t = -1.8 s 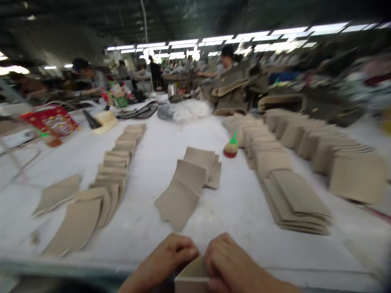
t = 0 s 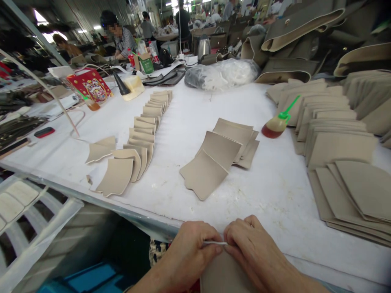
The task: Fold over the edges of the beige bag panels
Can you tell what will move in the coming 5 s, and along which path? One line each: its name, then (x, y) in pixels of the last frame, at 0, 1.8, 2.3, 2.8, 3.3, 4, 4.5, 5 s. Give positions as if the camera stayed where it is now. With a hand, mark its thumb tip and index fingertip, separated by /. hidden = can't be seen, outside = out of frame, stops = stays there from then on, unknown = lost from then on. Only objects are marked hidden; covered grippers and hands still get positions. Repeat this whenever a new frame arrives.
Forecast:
beige bag panel: (223, 273) hidden hidden outside stops
beige bag panel: (203, 175) (203, 175) (207, 174) (209, 187) (224, 230) (221, 249) (216, 253) (223, 260)
right hand: (229, 238)/(230, 253) (267, 241)/(258, 239) unknown

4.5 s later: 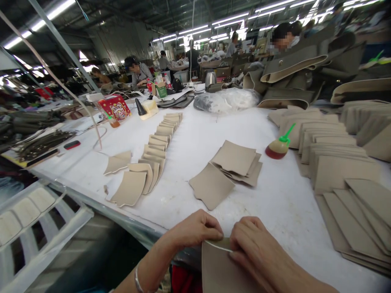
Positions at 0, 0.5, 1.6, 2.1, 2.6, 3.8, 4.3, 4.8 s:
beige bag panel: (224, 270) (230, 280) (234, 291) (236, 291) outside (260, 292) (261, 292) (256, 290)
left hand: (221, 239)/(222, 246) (214, 262)/(221, 261) (219, 261)/(223, 273) (219, 266)/(227, 273) (232, 264)/(238, 276) (248, 262)/(253, 264) (250, 257)/(253, 269) (235, 266)/(240, 265)
right hand: (233, 252)/(238, 263) (233, 246)/(229, 256) (235, 250)/(236, 262) (237, 254)/(240, 265) (241, 258)/(234, 256) (254, 254)/(260, 263) (257, 255)/(270, 266) (254, 264)/(253, 259)

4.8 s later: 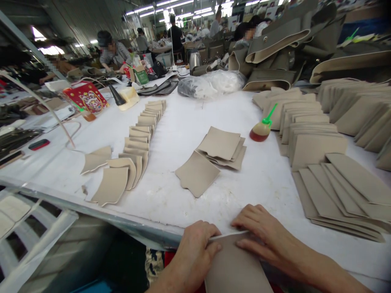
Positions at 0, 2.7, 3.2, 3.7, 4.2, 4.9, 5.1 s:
beige bag panel: (235, 266) hidden (362, 174) stops
beige bag panel: (197, 173) (205, 177) (224, 212) (221, 227) (226, 234) (229, 241) (226, 240)
left hand: (219, 246)/(223, 244) (197, 180)/(185, 159) (215, 206)/(218, 194) (210, 202)/(214, 209) (210, 213)/(213, 218) (213, 212)/(214, 215) (211, 209)/(213, 211)

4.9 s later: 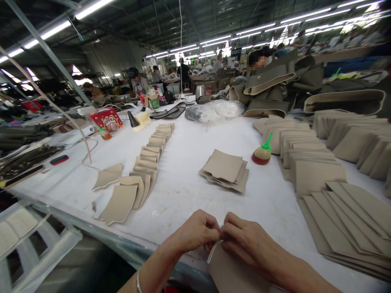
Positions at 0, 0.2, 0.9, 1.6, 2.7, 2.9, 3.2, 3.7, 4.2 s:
beige bag panel: (235, 272) (232, 270) (232, 281) outside outside outside outside outside outside
left hand: (218, 237)/(219, 240) (216, 234)/(219, 236) (218, 243)/(219, 253) outside/(220, 291) (223, 291)/outside (221, 290)/outside (232, 291)/outside outside outside
right hand: (230, 241)/(226, 242) (224, 234)/(224, 241) (232, 246)/(232, 257) (234, 284)/outside (236, 284)/(233, 287) (237, 286)/outside (231, 286)/outside outside outside

